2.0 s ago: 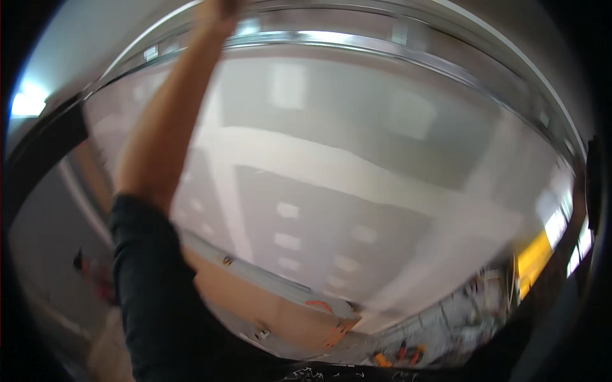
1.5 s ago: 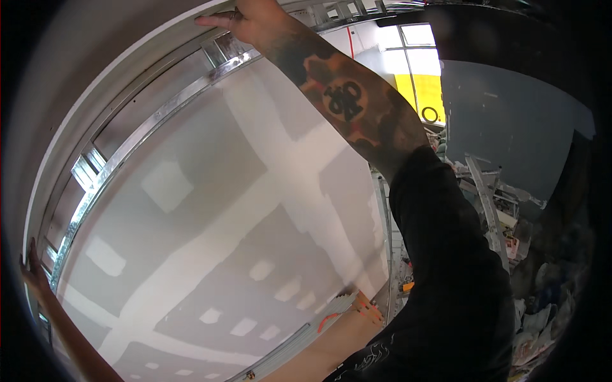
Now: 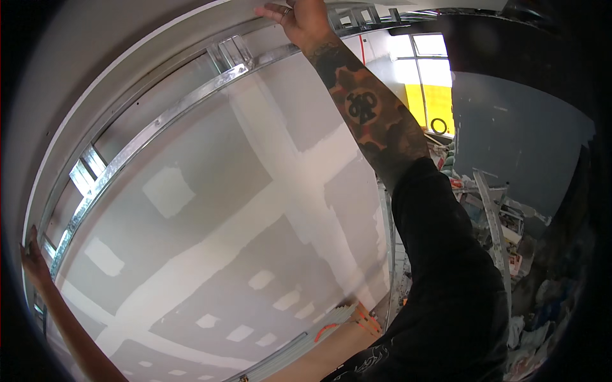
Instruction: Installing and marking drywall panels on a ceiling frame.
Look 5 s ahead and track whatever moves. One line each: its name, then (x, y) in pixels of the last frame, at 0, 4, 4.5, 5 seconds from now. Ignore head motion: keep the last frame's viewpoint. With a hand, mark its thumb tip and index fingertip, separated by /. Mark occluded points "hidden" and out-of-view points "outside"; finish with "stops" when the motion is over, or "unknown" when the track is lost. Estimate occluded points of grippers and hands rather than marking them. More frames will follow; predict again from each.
left hand: (26, 241)/(28, 229) (304, 356)/(306, 352) outside (315, 371)/(317, 372)
right hand: outside (463, 362)/(464, 363) outside (476, 351)/(481, 348)

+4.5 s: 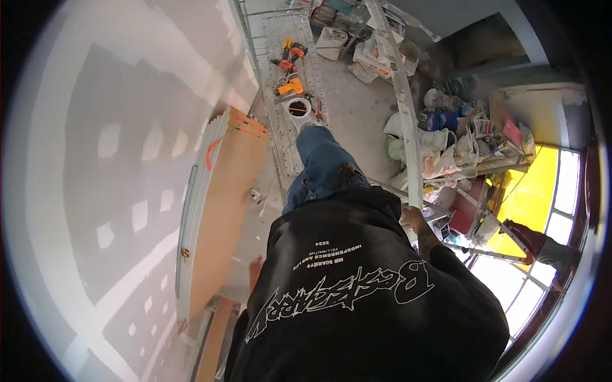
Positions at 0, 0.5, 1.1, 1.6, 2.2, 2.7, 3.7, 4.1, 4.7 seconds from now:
red-orange cordless drill: (284, 65) (284, 65) (284, 65) (287, 70) (287, 66) (288, 89) (286, 123) (281, 71) (285, 57)
left hand: (263, 257)/(259, 256) (229, 204)/(231, 203) (319, 165)/(314, 187) (331, 142)/(323, 170) (333, 145)/(325, 171) (327, 159)/(324, 173) (329, 167)/(328, 179) (330, 167)/(329, 180) (325, 159)/(322, 170)
right hand: (402, 208)/(402, 208) (395, 130)/(397, 128) (326, 52)/(325, 53) (305, 61)/(292, 60) (306, 59)/(295, 59) (315, 79)/(303, 78) (319, 114)/(307, 111) (304, 71)/(300, 66) (297, 64)/(296, 57)

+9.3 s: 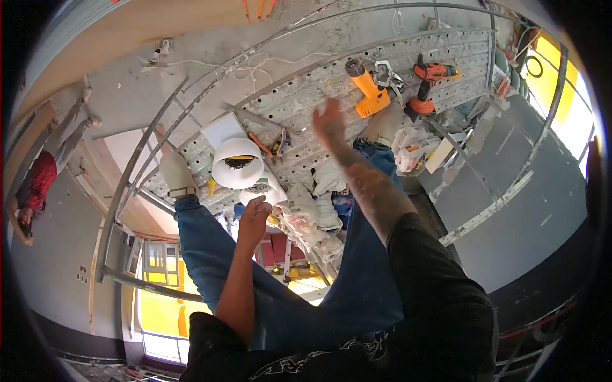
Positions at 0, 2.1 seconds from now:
left hand: (266, 206)/(264, 198) (159, 262)/(151, 236)
right hand: (314, 109)/(326, 98) (444, 223)/(460, 201)

